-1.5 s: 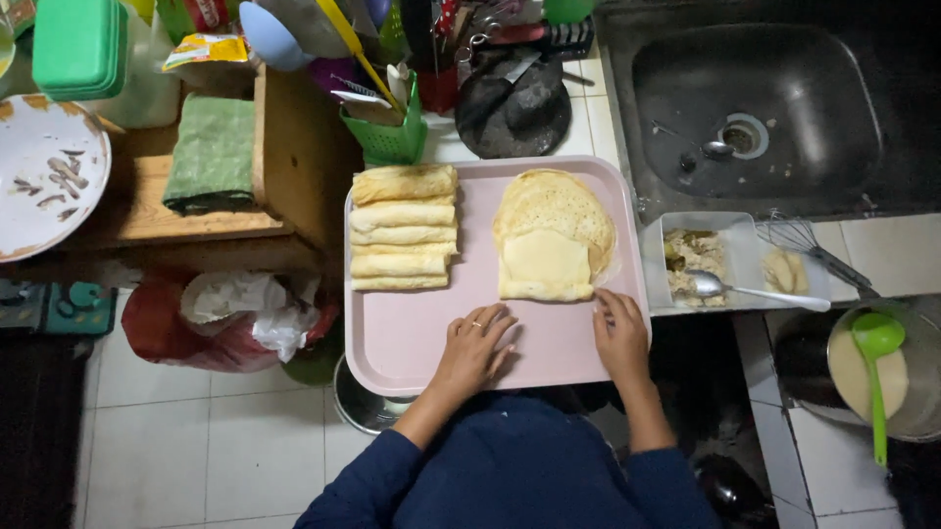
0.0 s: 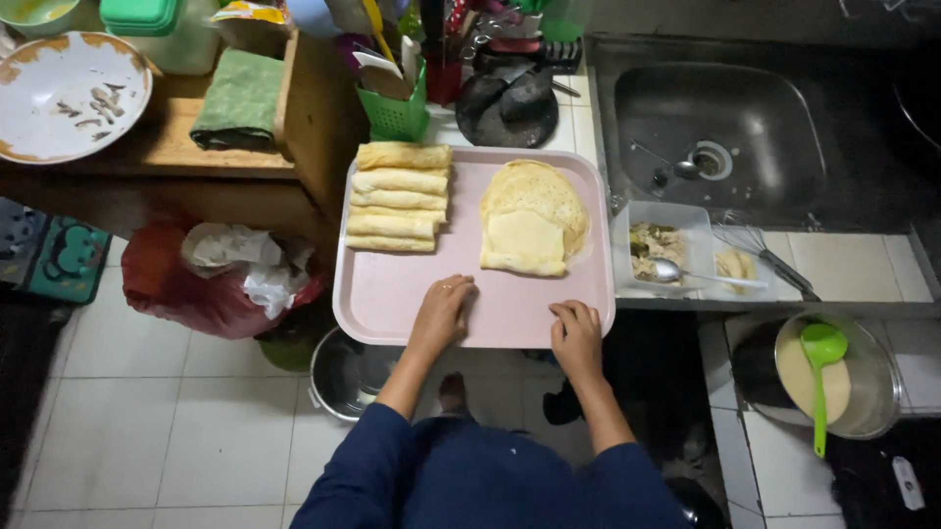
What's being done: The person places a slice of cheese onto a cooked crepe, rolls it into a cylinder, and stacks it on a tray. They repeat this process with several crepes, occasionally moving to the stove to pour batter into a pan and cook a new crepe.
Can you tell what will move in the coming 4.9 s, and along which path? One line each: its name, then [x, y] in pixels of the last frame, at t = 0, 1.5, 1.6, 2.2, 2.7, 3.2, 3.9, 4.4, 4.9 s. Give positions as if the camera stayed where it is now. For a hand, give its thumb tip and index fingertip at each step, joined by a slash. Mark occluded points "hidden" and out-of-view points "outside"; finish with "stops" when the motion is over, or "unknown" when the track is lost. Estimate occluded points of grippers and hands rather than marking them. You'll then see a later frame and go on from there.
left hand: [462, 307]/[477, 290] [500, 269]/[506, 254] [500, 265]/[506, 250] [513, 271]/[515, 245] [557, 252]/[560, 252] [557, 268]/[563, 260] [506, 286]/[517, 250] [497, 258]/[501, 253] [495, 267]/[499, 254]
right hand: [562, 319]/[551, 309] [558, 264]/[554, 253] [558, 258]/[554, 249] [558, 258]/[560, 254] [573, 279]/[576, 273] [571, 282]/[574, 264] [560, 267]/[564, 260] [566, 264]/[567, 255] [545, 271]/[542, 260]

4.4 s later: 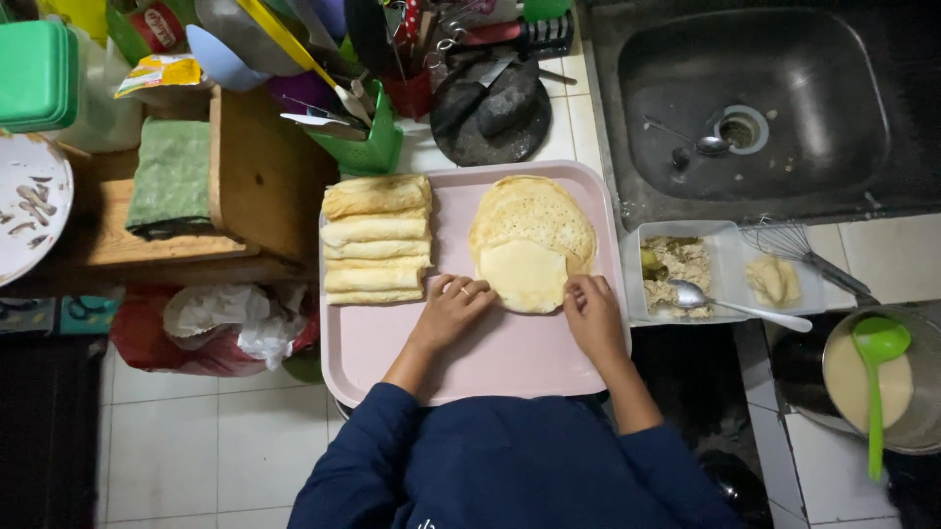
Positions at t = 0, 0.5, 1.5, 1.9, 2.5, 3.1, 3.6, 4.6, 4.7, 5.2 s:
left hand: [488, 303]/[492, 297] [488, 311]/[490, 297] [487, 262]/[483, 256] [484, 259]/[483, 246] [484, 337]/[474, 297] [478, 369]/[444, 328] [466, 371]/[442, 332] [376, 296]/[366, 261] [381, 295]/[370, 269] [367, 302]/[362, 275]
right hand: [568, 298]/[568, 289] [544, 312]/[540, 300] [555, 265]/[556, 261] [558, 266]/[558, 261] [554, 321]/[550, 304] [557, 375]/[554, 357] [538, 398]/[548, 357] [392, 298]/[380, 266] [388, 299]/[377, 274] [403, 299]/[386, 278]

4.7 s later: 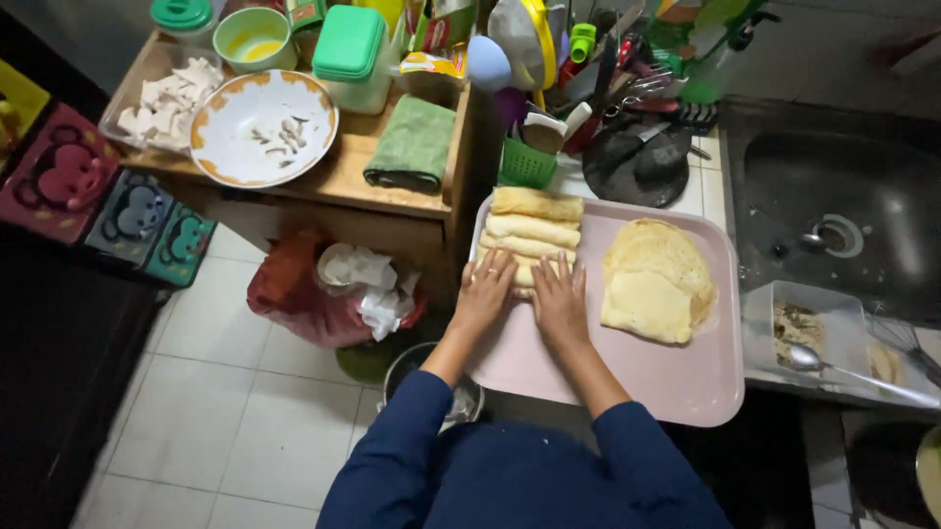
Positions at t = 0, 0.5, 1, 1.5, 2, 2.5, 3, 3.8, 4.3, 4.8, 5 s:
rolled crepe: [525, 272] [519, 268] [535, 244] [535, 214] stops
rolled crepe: [522, 291] [522, 291] [522, 291] [522, 291] [507, 283] [521, 281] [534, 198] [539, 205] [535, 200] [535, 189] [540, 167]
left hand: [517, 290]/[517, 263] [500, 293]/[505, 268] [524, 255]/[517, 234] [516, 227]/[520, 202] [498, 298]/[498, 269] [515, 290]/[508, 267] [526, 206]/[521, 191] [530, 208]/[531, 197] [541, 212]/[537, 182] [530, 201]/[528, 179] [539, 175]/[535, 158]
right hand: [532, 291]/[532, 266] [535, 298]/[527, 275] [549, 259]/[555, 236] [557, 232]/[553, 206] [515, 302]/[522, 278] [528, 299]/[526, 267] [544, 202]/[546, 188] [547, 214]/[542, 199] [545, 212]/[538, 190] [542, 193]/[534, 175] [546, 170]/[537, 149]

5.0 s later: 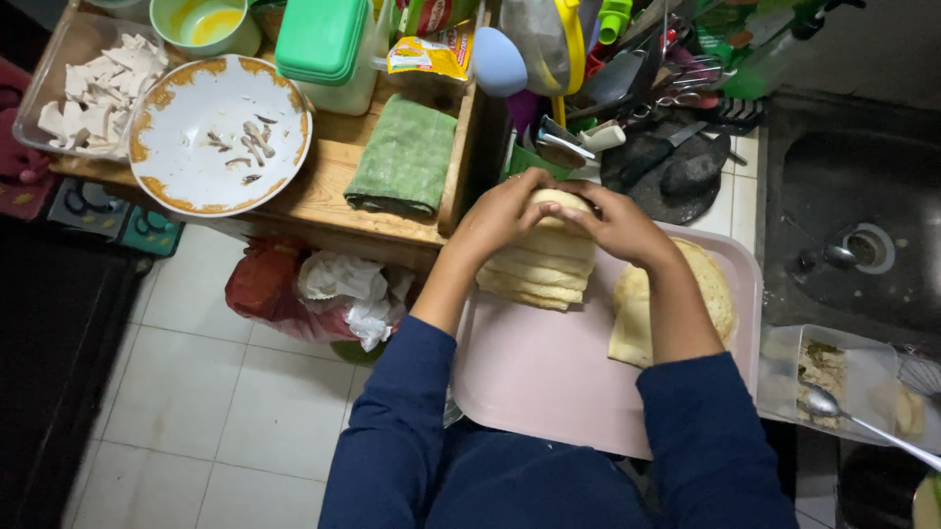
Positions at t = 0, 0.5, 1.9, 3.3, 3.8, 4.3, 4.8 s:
folded crepe with filling: [632, 329] [632, 329] [632, 329] [632, 329] [632, 329] [632, 329] [668, 338]
rolled crepe: [557, 201] [525, 318] [523, 310] stops
left hand: [555, 210]/[552, 187] [511, 326]/[526, 304] [516, 343]/[523, 324] [560, 405]/[574, 385] [630, 410]/[636, 374] [632, 364]/[604, 332] [648, 366]/[626, 345]
right hand: [565, 210]/[555, 180] [538, 334]/[526, 308] [551, 347]/[546, 337] [654, 413]/[646, 402] [699, 435]/[685, 424] [702, 395]/[709, 379] [674, 369]/[691, 367]

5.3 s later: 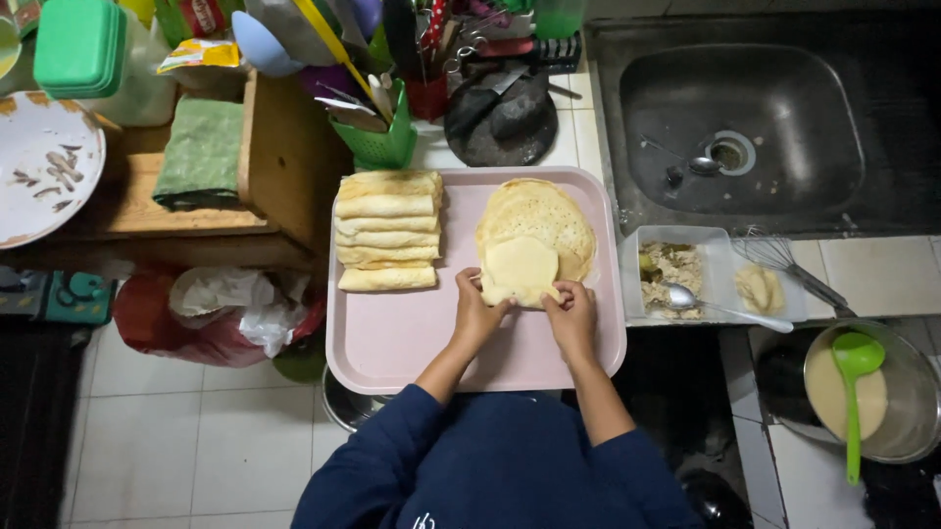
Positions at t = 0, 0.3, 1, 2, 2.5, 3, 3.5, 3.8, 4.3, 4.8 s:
folded crepe with filling: [520, 272] [522, 272] [525, 272] [541, 275] [527, 276] [532, 281] [537, 285] [539, 296] [525, 304] [529, 303]
left hand: [512, 299]/[475, 270] [513, 303]/[493, 270] [514, 300]/[513, 279] [524, 289]/[528, 256] [508, 281]/[489, 253] [516, 253]/[517, 249] [517, 257]/[520, 253] [514, 290]/[517, 282] [514, 346]/[516, 325] [507, 311]/[504, 289]
right hand: [546, 298]/[557, 286] [543, 303]/[546, 296] [544, 303]/[555, 281] [555, 294]/[568, 274] [560, 288]/[575, 273] [560, 275]/[559, 267] [570, 276]/[569, 267] [573, 300]/[571, 291] [561, 338]/[551, 333] [551, 316]/[554, 291]

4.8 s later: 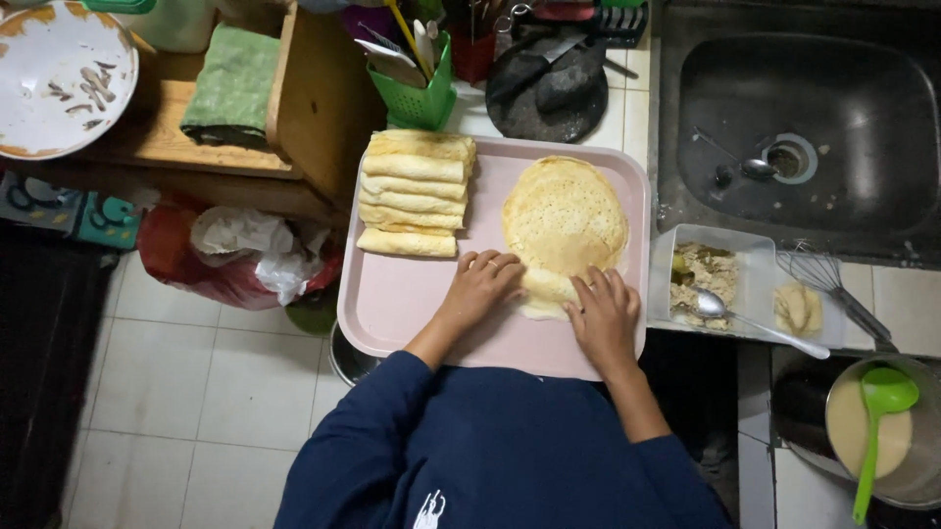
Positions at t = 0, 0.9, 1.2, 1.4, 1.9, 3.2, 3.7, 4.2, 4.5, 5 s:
folded crepe with filling: [545, 288] [541, 286] [543, 289] [543, 298] [537, 323] [520, 321] [518, 323] [518, 324] [517, 330] [508, 329]
left hand: [521, 293]/[522, 270] [520, 299]/[515, 266] [521, 299]/[520, 273] [518, 305]/[520, 282] [508, 334]/[520, 312] [507, 301]/[514, 285] [513, 299]/[518, 290] [511, 313]/[522, 296] [519, 318]/[519, 307] [485, 356]/[504, 338]
right hand: [566, 304]/[573, 279] [567, 307]/[573, 290] [556, 313]/[564, 283] [557, 316]/[562, 294] [558, 341]/[547, 315] [542, 311]/[542, 305] [547, 311]/[545, 302] [537, 314]/[530, 301] [533, 320]/[524, 313] [528, 356]/[518, 343]

